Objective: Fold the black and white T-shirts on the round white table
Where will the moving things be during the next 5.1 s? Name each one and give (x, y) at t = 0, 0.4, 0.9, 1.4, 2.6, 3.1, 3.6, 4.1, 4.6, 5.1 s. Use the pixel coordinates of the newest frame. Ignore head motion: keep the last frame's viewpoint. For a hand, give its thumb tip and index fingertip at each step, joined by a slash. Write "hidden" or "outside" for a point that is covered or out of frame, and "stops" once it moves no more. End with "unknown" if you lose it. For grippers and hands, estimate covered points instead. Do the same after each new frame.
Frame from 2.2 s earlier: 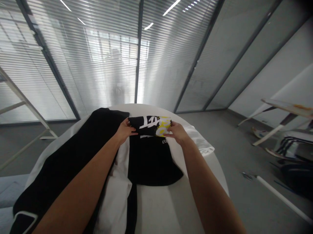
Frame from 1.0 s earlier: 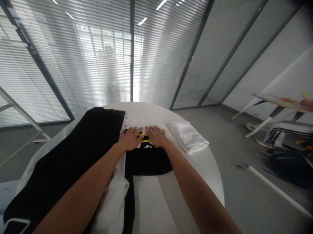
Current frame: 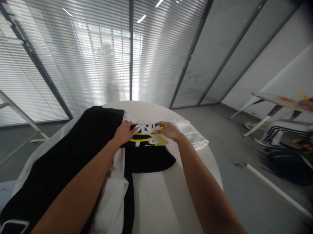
black T-shirt with yellow and white print: (148, 148) (146, 136) (145, 131) (143, 131) (144, 133) (145, 134) (145, 134) (144, 136) (145, 136) (146, 143)
left hand: (135, 126)/(134, 125) (143, 136)/(145, 128) (142, 138)/(141, 127) (147, 147)/(147, 139) (131, 144)/(135, 143) (144, 148)/(144, 140) (147, 150)/(156, 146) (148, 152)/(157, 154) (129, 124)/(127, 122) (137, 130)/(136, 131)
right hand: (157, 132)/(154, 125) (162, 124)/(162, 116) (156, 127)/(154, 121) (161, 142)/(156, 133) (166, 143)/(163, 137) (159, 139)/(156, 135) (162, 133)/(163, 127) (157, 137)/(162, 128) (162, 129)/(163, 124) (164, 137)/(160, 129)

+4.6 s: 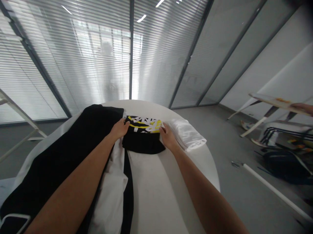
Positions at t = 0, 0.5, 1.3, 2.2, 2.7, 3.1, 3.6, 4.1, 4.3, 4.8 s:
left hand: (129, 122)/(126, 120) (136, 128)/(135, 129) (135, 119)/(135, 117) (133, 128)/(130, 121) (134, 128)/(135, 121) (132, 128)/(133, 118) (129, 126)/(128, 120) (134, 125)/(130, 124) (132, 123)/(130, 127) (133, 126)/(133, 125)
right hand: (161, 128)/(162, 123) (163, 135)/(159, 128) (162, 135)/(161, 127) (159, 132)/(162, 124) (160, 132)/(161, 126) (159, 135)/(161, 126) (158, 133)/(161, 125) (161, 127)/(162, 124) (161, 129)/(162, 125) (161, 132)/(162, 123)

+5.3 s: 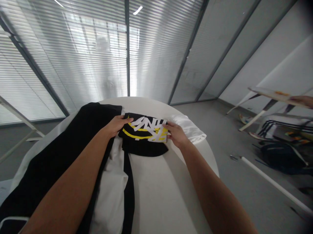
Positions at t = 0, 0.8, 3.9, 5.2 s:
black T-shirt with yellow and white print: (145, 134) (145, 129) (145, 134) (145, 141)
left hand: (135, 120)/(134, 120) (123, 122)/(123, 124) (127, 121)/(127, 124) (138, 126)/(134, 133)
right hand: (163, 125)/(162, 124) (170, 129)/(169, 130) (168, 125)/(166, 130) (162, 129)/(161, 134)

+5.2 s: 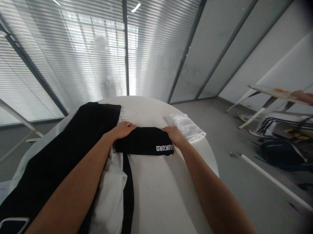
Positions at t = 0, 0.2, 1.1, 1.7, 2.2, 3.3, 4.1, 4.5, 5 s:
black T-shirt with yellow and white print: (144, 140) (144, 140) (143, 141) (144, 141) (144, 142) (191, 126) stops
left hand: (137, 125)/(133, 133) (136, 124)/(131, 133) (134, 124)/(129, 131) (135, 121)/(131, 128) (126, 122)/(125, 122) (123, 126)/(123, 122) (123, 126)/(123, 121) (123, 125)/(124, 121) (130, 137)/(131, 130)
right hand: (161, 127)/(161, 133) (164, 123)/(162, 129) (165, 127)/(162, 128) (158, 133)/(158, 131) (161, 135)/(160, 130) (202, 131)/(206, 128) (168, 132)/(169, 123) (144, 142)/(145, 132) (145, 142)/(146, 132)

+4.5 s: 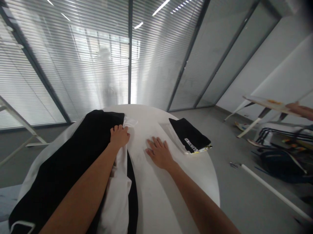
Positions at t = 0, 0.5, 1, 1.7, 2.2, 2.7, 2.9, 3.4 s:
black T-shirt with gray Nike logo: (73, 162) (73, 162) (73, 162) (73, 162) (73, 193) (81, 202) (86, 207) (100, 201)
left hand: (127, 134)/(127, 129) (133, 145)/(134, 138) (100, 176)/(102, 161) (57, 171)/(50, 177) (57, 164)/(51, 161) unknown

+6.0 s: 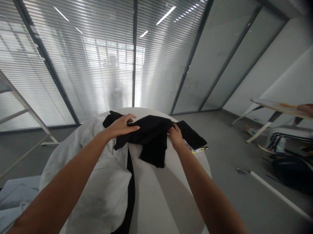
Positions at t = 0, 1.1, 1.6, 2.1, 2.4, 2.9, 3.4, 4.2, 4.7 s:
black T-shirt with gray Nike logo: (148, 133) (125, 113) (145, 152) (147, 152) (145, 146) (145, 147) (144, 148) (143, 148) (136, 146)
right hand: (171, 122)/(170, 122) (191, 117)/(188, 111) (162, 118)/(166, 118) (153, 145)/(156, 140) (153, 140)/(154, 140) (153, 141)/(154, 139) (152, 141)/(154, 139) (153, 141)/(154, 140) (155, 143)/(155, 141)

